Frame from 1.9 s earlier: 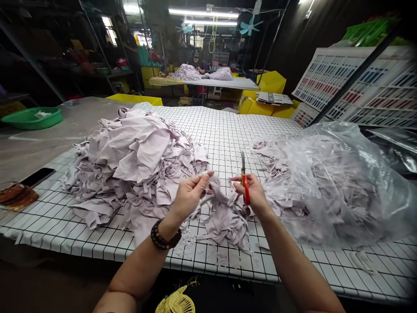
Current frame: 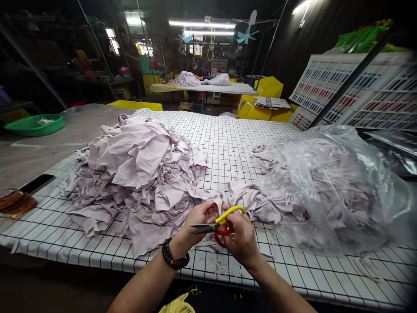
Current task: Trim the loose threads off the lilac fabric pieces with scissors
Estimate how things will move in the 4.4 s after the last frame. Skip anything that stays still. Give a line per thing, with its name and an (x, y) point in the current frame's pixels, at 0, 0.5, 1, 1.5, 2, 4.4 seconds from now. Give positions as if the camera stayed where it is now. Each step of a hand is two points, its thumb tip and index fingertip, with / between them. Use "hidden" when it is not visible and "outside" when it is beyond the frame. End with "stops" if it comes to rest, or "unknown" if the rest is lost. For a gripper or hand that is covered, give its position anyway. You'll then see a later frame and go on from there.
red and yellow scissors: (222, 226) (223, 215) (226, 214) (232, 222) (230, 223) (258, 219)
lilac fabric piece: (214, 217) (212, 218) (213, 214) (215, 225) (214, 227) (153, 147)
left hand: (214, 201)/(220, 207) (216, 207)/(219, 217) (211, 206)/(215, 214) (216, 210)/(215, 219) (216, 213)/(215, 221) (238, 197)/(235, 201)
right hand: (225, 225)/(223, 220) (215, 214)/(223, 207) (217, 211)/(225, 207) (229, 229)/(236, 220) (225, 226)/(235, 221) (247, 214)/(254, 216)

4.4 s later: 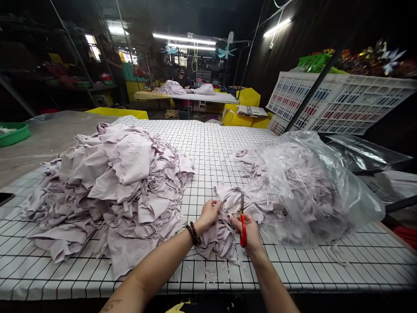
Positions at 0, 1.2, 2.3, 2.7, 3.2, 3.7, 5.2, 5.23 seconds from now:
red and yellow scissors: (242, 222) (243, 220) (240, 230) (239, 231) (250, 220) (265, 222) (209, 209) (210, 208)
lilac fabric piece: (227, 207) (224, 209) (228, 210) (228, 210) (226, 210) (224, 214) (201, 221) (201, 221)
left hand: (223, 201)/(221, 205) (220, 209)/(223, 217) (224, 214)/(223, 223) (223, 214)/(224, 223) (221, 219)/(222, 227) (218, 236)/(216, 249) (197, 218)/(202, 216) (198, 218)/(202, 218)
right hand: (232, 218)/(239, 219) (232, 219)/(241, 215) (236, 230)/(247, 229) (237, 229)/(248, 230) (240, 216)/(249, 214) (251, 221)/(256, 218) (202, 213)/(208, 204) (203, 211)/(209, 203)

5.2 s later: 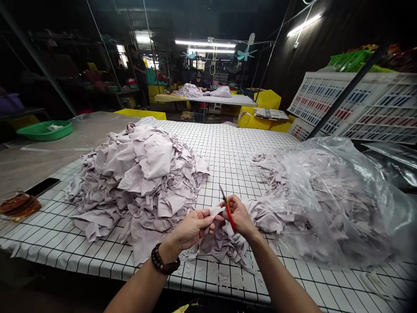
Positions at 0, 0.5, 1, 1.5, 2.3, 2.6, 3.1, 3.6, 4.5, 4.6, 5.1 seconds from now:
red and yellow scissors: (227, 209) (230, 208) (238, 217) (232, 224) (233, 228) (232, 227) (261, 222) (239, 219) (240, 236) (245, 238) (244, 239)
lilac fabric piece: (218, 221) (220, 219) (223, 217) (222, 217) (222, 217) (222, 216) (192, 165) (167, 163) stops
left hand: (216, 218)/(220, 218) (216, 212)/(219, 218) (213, 206)/(215, 213) (216, 212)/(217, 220) (217, 213)/(217, 222) (217, 214)/(218, 221) (188, 128)/(189, 135) (203, 161)/(193, 163) (218, 223)/(217, 223) (224, 236)/(223, 230) (212, 214)/(209, 218)
right hand: (220, 212)/(226, 204) (223, 209)/(228, 203) (228, 218)/(237, 213) (229, 228)/(237, 222) (230, 229)/(239, 227) (228, 229)/(239, 228) (250, 218)/(258, 221) (238, 221)/(242, 219) (234, 238)/(240, 234) (237, 236)/(244, 233) (237, 239)/(244, 235)

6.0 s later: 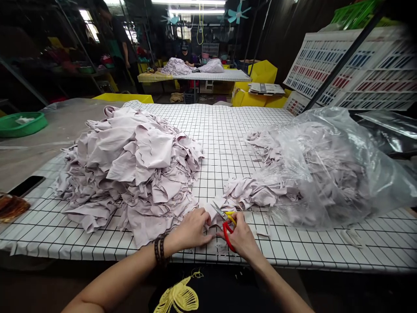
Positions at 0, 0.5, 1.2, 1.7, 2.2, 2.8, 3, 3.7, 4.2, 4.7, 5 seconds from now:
red and yellow scissors: (227, 223) (247, 218) (250, 215) (216, 176) (236, 206) (243, 218) (240, 217) (237, 218) (237, 221) (250, 216) (227, 213)
lilac fabric piece: (214, 220) (226, 215) (228, 211) (229, 206) (222, 205) (224, 207) (223, 209) (222, 209) (223, 208) (216, 206) (205, 209)
left hand: (212, 232)/(209, 222) (209, 215)/(209, 215) (216, 217)/(215, 218) (224, 202)/(226, 210) (217, 204)/(221, 210) (221, 203)/(223, 210) (222, 205)/(223, 212) (223, 206)/(223, 215) (222, 207)/(223, 215) (192, 193)/(195, 200) (181, 202)/(178, 213)
right hand: (224, 230)/(230, 219) (243, 220)/(247, 216) (250, 215)/(253, 209) (218, 179)/(221, 173) (226, 207)/(233, 202) (237, 223)/(247, 214) (233, 224)/(243, 215) (234, 221)/(243, 217) (232, 222)/(243, 220) (241, 216)/(249, 211) (225, 217)/(230, 210)

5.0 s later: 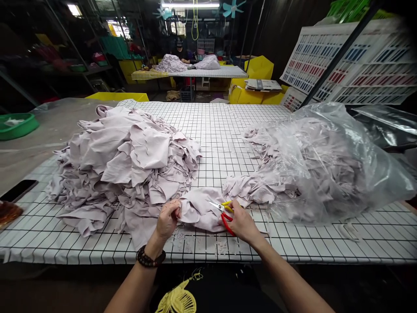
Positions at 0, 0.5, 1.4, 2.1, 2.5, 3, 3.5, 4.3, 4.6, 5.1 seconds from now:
red and yellow scissors: (225, 212) (240, 192) (230, 202) (222, 198) (229, 200) (230, 192) (226, 190) (235, 210) (231, 209) (231, 210)
lilac fabric piece: (203, 210) (206, 213) (207, 220) (209, 218) (209, 219) (214, 222) (208, 222) (212, 224) stops
left hand: (179, 203)/(176, 214) (189, 217)/(189, 211) (211, 200)/(211, 198) (207, 191)/(214, 189) (212, 190)/(215, 197) (225, 217)/(225, 220) (207, 192)/(210, 197) (211, 198)/(213, 205) (211, 201)/(213, 209) (212, 202)/(212, 208)
right hand: (223, 217)/(229, 209) (228, 195)/(236, 194) (220, 206)/(228, 199) (216, 204)/(223, 195) (224, 209)/(227, 197) (228, 203)/(232, 190) (213, 201)/(218, 189) (228, 220)/(239, 208) (227, 217)/(236, 207) (226, 215)/(237, 208)

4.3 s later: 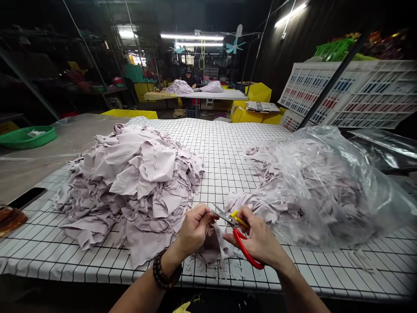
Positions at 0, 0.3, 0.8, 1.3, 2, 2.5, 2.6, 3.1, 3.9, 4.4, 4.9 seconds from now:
red and yellow scissors: (237, 227) (233, 226) (233, 227) (234, 229) (264, 216) (243, 213) (250, 214) (254, 210) (246, 210) (264, 225) (263, 235)
lilac fabric piece: (214, 241) (213, 242) (213, 244) (213, 246) (187, 171) (128, 153) stops
lilac fabric piece: hidden hidden hidden hidden (239, 207) (239, 207) (239, 207) (240, 210) (240, 214) (252, 219) (252, 228)
left hand: (213, 213)/(216, 221) (214, 217)/(215, 225) (215, 217)/(215, 224) (215, 218)/(216, 227) (171, 121)/(173, 127) (223, 195)/(219, 192) (229, 208)/(225, 204) (225, 199)/(225, 202) (236, 216)/(240, 220) (248, 214)/(249, 220) (249, 218)/(246, 224)
right hand: (230, 237)/(241, 225) (229, 234)/(238, 224) (228, 231)/(239, 225) (230, 231)/(241, 228) (254, 213)/(263, 213) (242, 214)/(247, 212) (246, 215)/(251, 214) (249, 211)/(253, 205) (243, 213)/(247, 204) (256, 222)/(263, 217) (260, 239)/(270, 234)

